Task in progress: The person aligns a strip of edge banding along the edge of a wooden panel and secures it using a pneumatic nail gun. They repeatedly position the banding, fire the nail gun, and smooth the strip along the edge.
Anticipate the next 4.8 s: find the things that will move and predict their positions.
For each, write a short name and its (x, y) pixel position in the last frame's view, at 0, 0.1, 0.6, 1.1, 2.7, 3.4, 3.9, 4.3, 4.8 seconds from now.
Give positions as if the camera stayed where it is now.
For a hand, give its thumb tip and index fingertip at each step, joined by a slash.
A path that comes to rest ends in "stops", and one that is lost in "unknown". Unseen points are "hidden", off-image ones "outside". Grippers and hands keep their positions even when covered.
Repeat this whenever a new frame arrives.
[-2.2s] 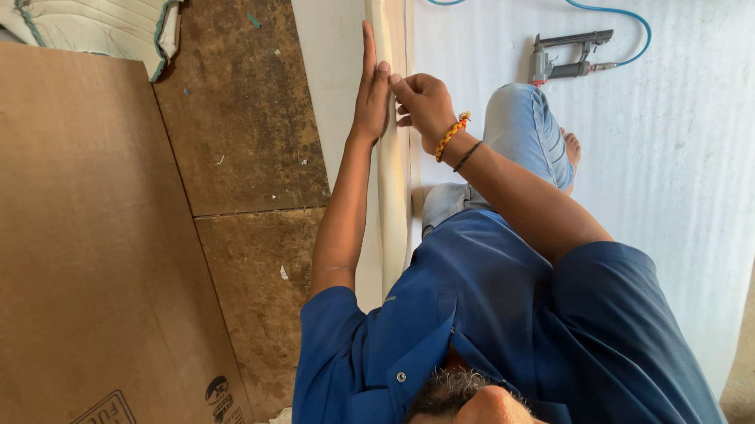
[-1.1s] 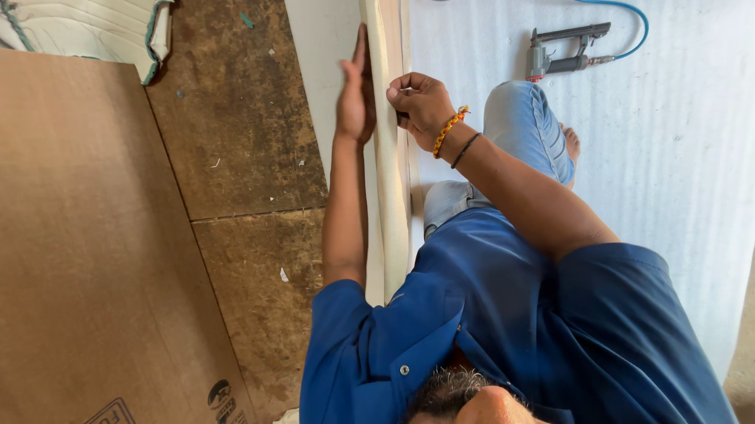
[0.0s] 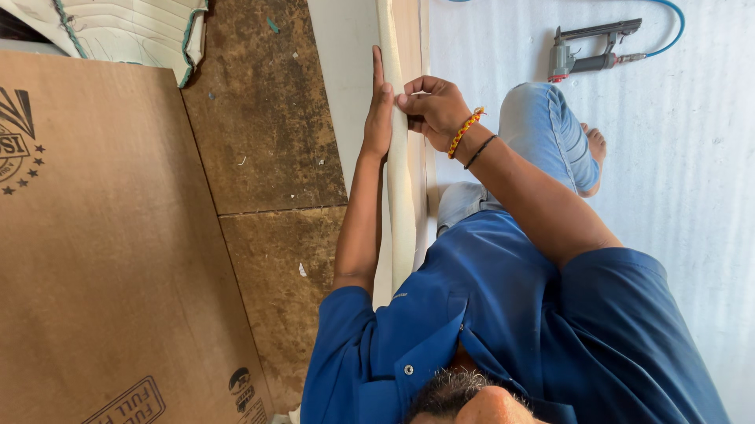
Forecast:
grey pneumatic nail gun: (589, 51) (589, 51) (589, 51) (589, 51) (435, 101) (521, 95) (555, 115) stops
cream edge banding strip: (400, 159) (399, 159) (395, 177) (362, 95) (380, 199) (368, 198) (398, 211) (431, 230) (426, 260)
left hand: (386, 83)/(374, 47) (388, 84)/(374, 51) (392, 99)/(368, 68) (374, 122)/(342, 88) (371, 129)/(347, 68) (385, 124)/(333, 62) (374, 104)/(370, 117) (404, 167)/(394, 150) (421, 176)/(414, 137)
right hand: (401, 97)/(407, 92) (400, 100)/(405, 96) (393, 115)/(402, 114) (411, 135)/(416, 131) (449, 117)/(435, 87) (526, 110)/(518, 104) (455, 193)/(443, 188) (442, 202)/(448, 190) (442, 202)/(446, 189)

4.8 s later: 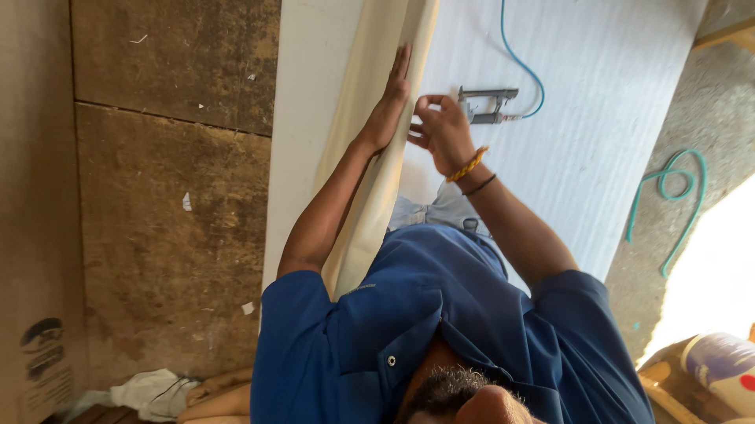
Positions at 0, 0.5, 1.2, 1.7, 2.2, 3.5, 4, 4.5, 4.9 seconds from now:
grey pneumatic nail gun: (484, 106) (484, 106) (484, 106) (484, 106) (484, 106) (484, 106) (473, 102) (444, 101) (409, 99)
cream edge banding strip: (382, 165) (377, 160) (367, 166) (368, 168) (372, 154) (366, 78) (338, 85) (336, 164) (349, 162)
left hand: (404, 79)/(404, 45) (399, 77)/(395, 40) (401, 89)/(391, 41) (396, 89)/(385, 43) (377, 53)/(386, 34) (370, 98)/(352, 48) (346, 104)/(322, 54) (345, 105)/(335, 53) (362, 96)/(363, 27)
right hand: (418, 105)/(418, 103) (410, 73)/(405, 87) (402, 89)/(402, 87) (403, 86)/(410, 81) (406, 83)/(409, 77) (359, 125)/(364, 126) (478, 106)/(483, 101) (449, 111)/(451, 102) (423, 110)/(414, 84)

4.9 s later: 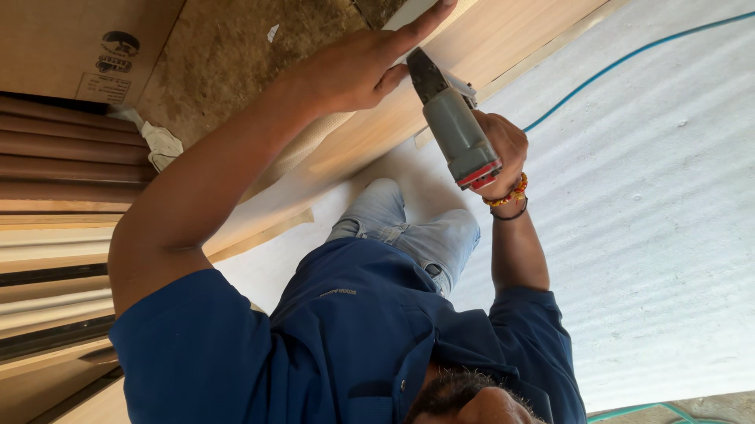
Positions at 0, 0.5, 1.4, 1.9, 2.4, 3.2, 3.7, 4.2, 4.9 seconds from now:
grey pneumatic nail gun: (454, 121) (444, 112) (576, 352) (527, 246) (509, 189) (516, 202) stops
cream edge banding strip: (319, 130) (312, 124) (308, 127) (312, 141) (311, 118) (361, 172) (314, 186) stops
left hand: (404, 76)/outside (393, 71)/outside (392, 76)/outside (407, 77)/(421, 3) (409, 53)/outside (418, 135)/(437, 107) (361, 141)/(397, 109) (376, 147)/(402, 104) (367, 148)/(396, 105)
right hand: (455, 146)/(471, 111) (443, 133)/(457, 102) (566, 376)/(578, 372) (510, 253)/(523, 244) (481, 181)/(489, 175) (391, 174)/(391, 152) (392, 169)/(392, 154) (379, 144)/(386, 142) (379, 151)/(386, 144)

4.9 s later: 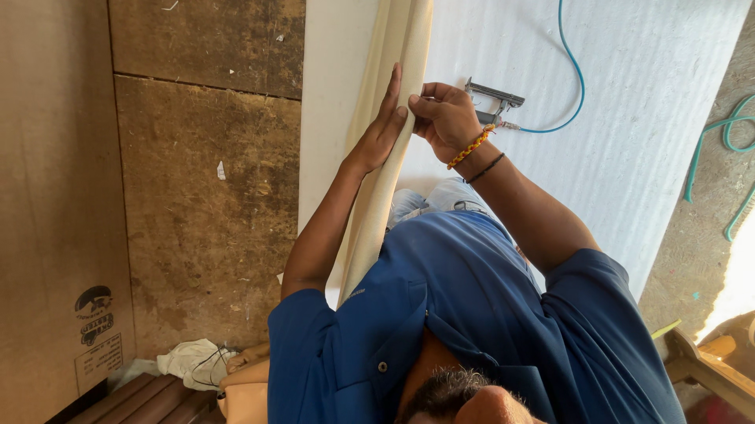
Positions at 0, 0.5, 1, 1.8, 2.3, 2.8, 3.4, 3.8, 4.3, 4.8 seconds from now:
grey pneumatic nail gun: (491, 105) (491, 105) (491, 105) (491, 105) (491, 105) (491, 105) (470, 104) (436, 126) (416, 124) (415, 119)
cream edge banding strip: (382, 179) (380, 184) (379, 184) (367, 197) (347, 119) (340, 128) (359, 189) (350, 201) (351, 193) (351, 192)
left hand: (403, 106)/(394, 66) (407, 120)/(394, 71) (396, 124)/(392, 76) (378, 107)/(367, 74) (352, 128)/(332, 93) (344, 151)/(332, 110) (358, 135)/(347, 83) (361, 124)/(352, 67) (360, 122)/(361, 54) (362, 123)/(360, 55)
right hand: (414, 97)/(411, 94) (416, 100)/(416, 97) (409, 107)/(410, 109) (382, 123)/(386, 121) (352, 138)/(357, 133) (435, 111)/(435, 101) (462, 122)/(464, 110) (432, 148)/(429, 129) (422, 143)/(413, 119) (421, 140)/(410, 115)

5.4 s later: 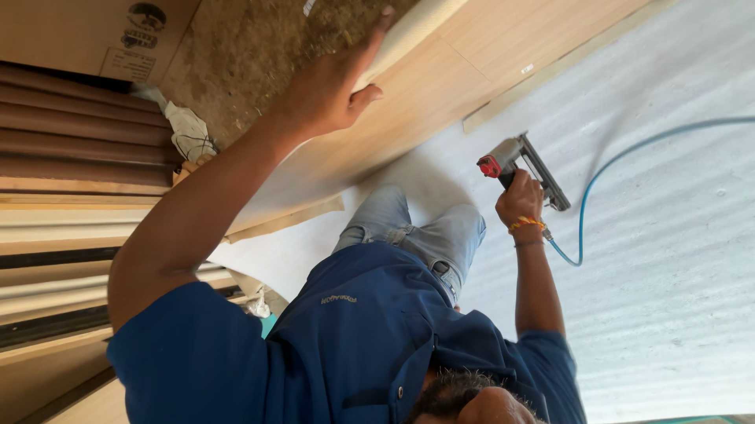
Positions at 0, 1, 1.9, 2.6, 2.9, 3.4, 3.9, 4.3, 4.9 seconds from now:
grey pneumatic nail gun: (520, 170) (522, 210) stops
cream edge banding strip: (383, 57) (372, 172) (300, 200) (297, 203) (293, 205) (293, 206) (296, 203) (289, 210) (290, 206)
left hand: (383, 98)/(385, 7) (388, 143)/(409, 132) (352, 169)/(372, 130) (347, 167)/(375, 125) (343, 170)/(372, 125) (333, 171)/(373, 126) (353, 179)/(365, 132) (342, 177)/(367, 134) (333, 177)/(356, 142)
right hand: (506, 186)/(515, 169) (347, 196)/(384, 156) (349, 194)/(358, 185) (342, 185)/(344, 182) (333, 189)/(344, 185) (336, 188)/(345, 186) (342, 183)/(350, 181) (330, 196)/(344, 190) (338, 184)/(351, 190)

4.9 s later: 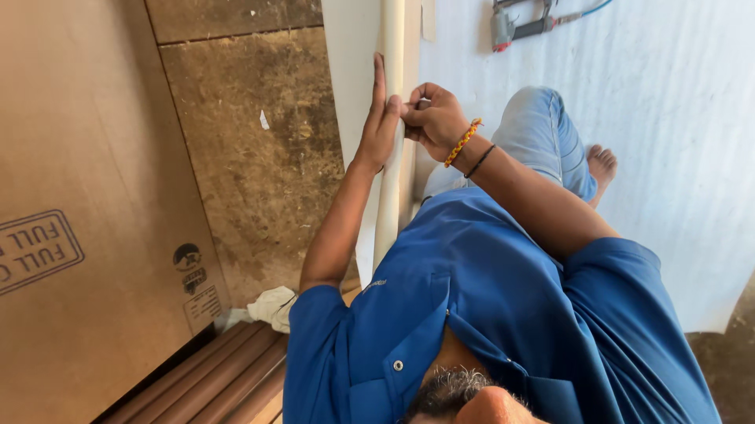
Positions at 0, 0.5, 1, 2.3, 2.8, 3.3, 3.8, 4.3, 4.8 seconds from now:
grey pneumatic nail gun: (521, 20) (521, 20) (516, 18) (414, 86) (480, 70) (517, 83) (525, 106) (525, 106) hidden
cream edge banding strip: (390, 171) (384, 186) (352, 116) (349, 174) (344, 180) (341, 223) (355, 244) (382, 250) (366, 263)
left hand: (392, 96)/(377, 59) (390, 116)/(372, 71) (364, 128)/(338, 86) (352, 100)/(338, 61) (358, 99)/(323, 73) (356, 231)/(331, 234) (367, 258)/(352, 261) (388, 282)/(384, 284) (374, 277)/(370, 280)
right hand: (400, 106)/(412, 100) (418, 115)/(426, 116) (515, 52)/(520, 24) (422, 103)/(420, 95) (486, 88)/(480, 72) (506, 94)/(506, 89) (418, 195)/(403, 155) (384, 232)/(385, 180) (386, 247)/(378, 255)

